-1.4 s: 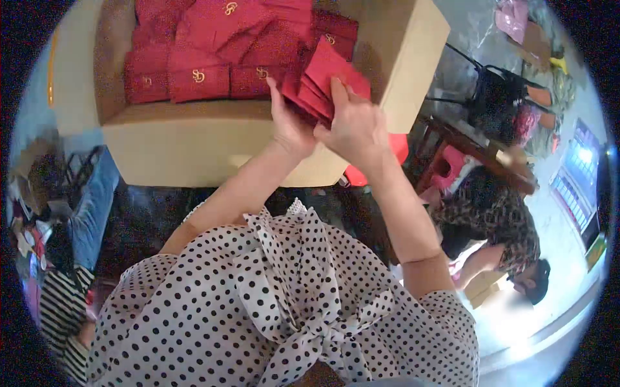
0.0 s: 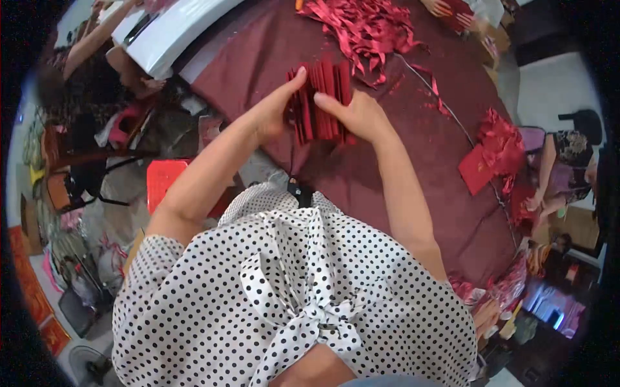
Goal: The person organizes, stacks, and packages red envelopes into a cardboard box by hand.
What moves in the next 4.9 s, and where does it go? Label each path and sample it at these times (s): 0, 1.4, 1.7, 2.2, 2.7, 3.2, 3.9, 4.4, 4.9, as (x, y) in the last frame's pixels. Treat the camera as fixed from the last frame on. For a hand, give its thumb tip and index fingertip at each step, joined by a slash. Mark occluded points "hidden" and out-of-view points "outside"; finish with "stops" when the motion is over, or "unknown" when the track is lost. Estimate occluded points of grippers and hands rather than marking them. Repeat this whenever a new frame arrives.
stack of red envelopes: (321, 102) (305, 97) (297, 87) (303, 90) (304, 83) (314, 112) (301, 96) (304, 83) (296, 76)
left hand: (298, 72)/(320, 92) (329, 58)/(331, 79) (330, 55)/(332, 76) (336, 58)/(343, 81) (313, 43)/(331, 60) (337, 72)/(340, 78) (350, 69)/(349, 87) unknown
right hand: (316, 107)/(330, 101) (339, 88)/(341, 78) (319, 87)/(331, 79) (342, 77)/(349, 72) (346, 80)/(355, 74) (411, 54)/(418, 47) (311, 95)/(324, 88) (331, 85)/(339, 87) (388, 48)/(397, 50)

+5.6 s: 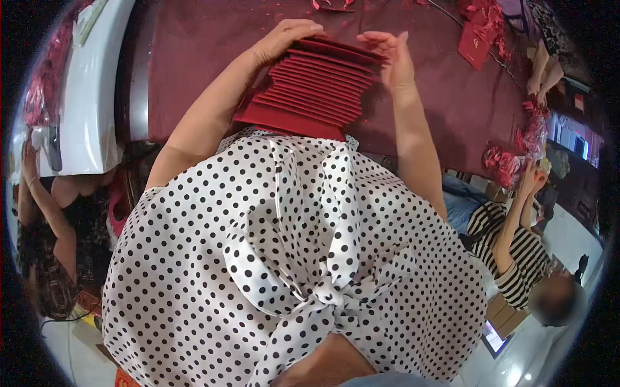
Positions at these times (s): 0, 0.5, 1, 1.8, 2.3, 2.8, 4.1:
stack of red envelopes: (312, 87) (299, 96) (284, 98) (305, 91) (291, 90) (303, 87) (315, 103)
left hand: (315, 25)/(326, 35) (286, 17)/(315, 44) (304, 80)/(318, 58) (294, 8)/(295, 10) (311, 43)/(318, 50) (317, 40)/(323, 52) (319, 43)/(325, 43)
right hand: (398, 31)/(361, 34) (371, 54)/(357, 50) (292, 124)/(296, 113) (341, 47)/(339, 41) (287, 128)/(288, 117) (301, 124)/(310, 115) (366, 51)/(357, 54)

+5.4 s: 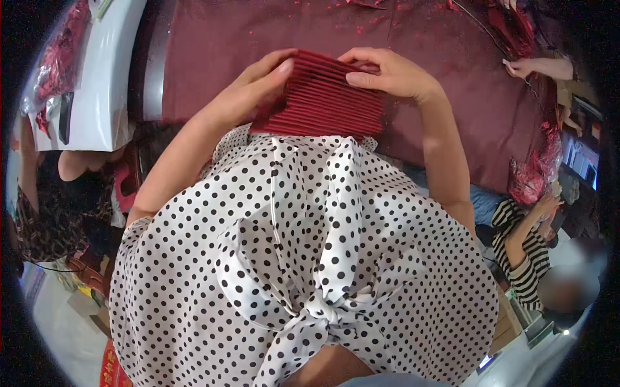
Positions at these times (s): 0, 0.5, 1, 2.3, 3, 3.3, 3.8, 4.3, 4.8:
stack of red envelopes: (325, 95) (327, 95) (325, 99) (318, 108) (319, 108) (324, 116) (347, 96) (328, 99) (309, 103)
small stack of red envelopes: hidden (332, 47) (332, 47) (327, 48) (322, 44) (320, 56) outside (197, 16) (197, 16)
left hand: (300, 80)/(298, 54) (311, 52)/(307, 39) (309, 50)/(306, 43) (309, 60)/(305, 41) (312, 72)/(300, 43) (316, 79)/(298, 47) (343, 116)/(340, 84) unknown
right hand: (346, 79)/(339, 68) (355, 47)/(346, 42) (350, 55)/(337, 43) (346, 64)/(334, 52) (342, 74)/(331, 58) (348, 78)/(333, 21) outside unknown

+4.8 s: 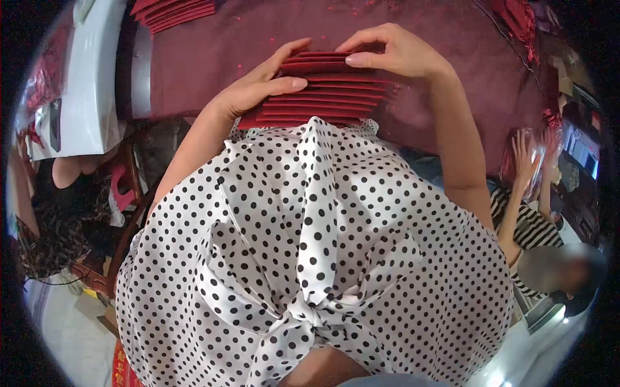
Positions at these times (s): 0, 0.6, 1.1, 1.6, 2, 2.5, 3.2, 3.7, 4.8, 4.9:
stack of red envelopes: (322, 92) (316, 81) (313, 78) (303, 79) (298, 69) (296, 57) (291, 61) (304, 47) outside outside
red envelopes with gold monogram: hidden hidden hidden hidden hidden (285, 102) (271, 102) (274, 101) (198, 75) (197, 85)
left hand: (306, 82)/(314, 48) (292, 59)/(288, 25) (296, 57)/(289, 27) (284, 50)/(286, 22) (284, 47)/(282, 19) (262, 57)/(255, 20) (221, 79)/(244, 67) (246, 116)/(255, 100) (177, 96)/(180, 88) (176, 109)/(178, 102)
right hand: (350, 66)/(342, 54) (352, 39)/(337, 31) (347, 51)/(327, 33) (342, 71)/(320, 53) (338, 66)/(319, 51) (332, 60)/(310, 45) (319, 85)/(303, 51) (325, 46)/(319, 25) (245, 41)/(241, 35) (234, 45)/(231, 37)

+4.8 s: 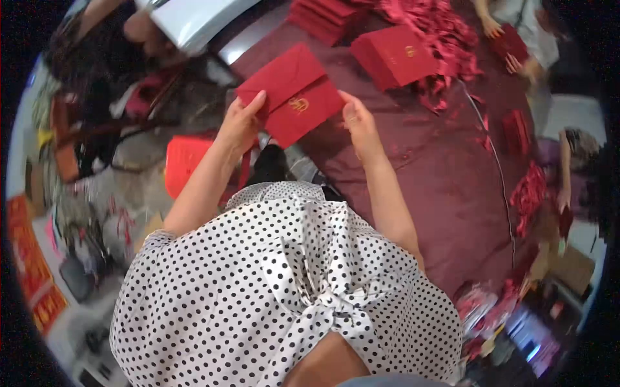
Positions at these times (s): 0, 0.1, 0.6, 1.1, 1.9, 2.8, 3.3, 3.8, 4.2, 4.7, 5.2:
red envelopes with gold monogram: (291, 95) (282, 101) (258, 149) (223, 193) (182, 232) (206, 254) stops
stack of red envelopes: hidden hidden hidden (191, 254) (191, 254) (191, 254) (191, 246) (197, 240) (186, 289) (211, 347) (186, 315)
left hand: (262, 93)/(267, 89) (253, 101)/(256, 97) (247, 165)/(243, 153) (225, 213)/(220, 208) (271, 253)/(270, 249) (306, 195)/(305, 192) (301, 191)/(301, 190) (298, 192)/(300, 189) (293, 208)/(293, 213) (256, 233)/(250, 244) (244, 222)/(240, 226)
right hand: (342, 104)/(341, 96) (331, 99)/(332, 90) (288, 118)/(285, 123) (217, 164)/(206, 158) (172, 230)/(168, 228) (212, 195)/(197, 209) (216, 182)/(205, 195) (212, 180)/(210, 182) (187, 222)/(177, 221) (226, 245)/(209, 256) (198, 218)/(207, 201)

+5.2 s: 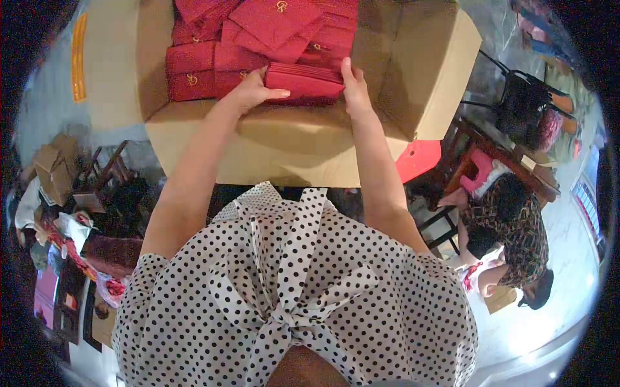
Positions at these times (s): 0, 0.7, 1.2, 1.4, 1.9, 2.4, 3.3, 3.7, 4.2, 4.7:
stack of red envelopes: (304, 83) (260, 92) (288, 123) (281, 275) (335, 383) outside (328, 365) (326, 366) stops
left hand: (288, 96)/(288, 75) (278, 104)/(277, 77) (254, 116)/(257, 90) (270, 153)/(281, 131) (310, 263)/(332, 234) (297, 348)/(314, 344) (329, 333)/(329, 330) (327, 332)/(326, 328) (324, 341)/(324, 334) (324, 342)/(325, 335)
right hand: (346, 58)/(343, 68) (302, 100)/(319, 70) (300, 104)/(318, 78) (310, 158)/(310, 136) (312, 286)/(338, 274) (286, 343)/(290, 348) (306, 339)/(306, 330) (313, 332)/(314, 328) (310, 341)/(312, 339) (311, 344)/(314, 344)

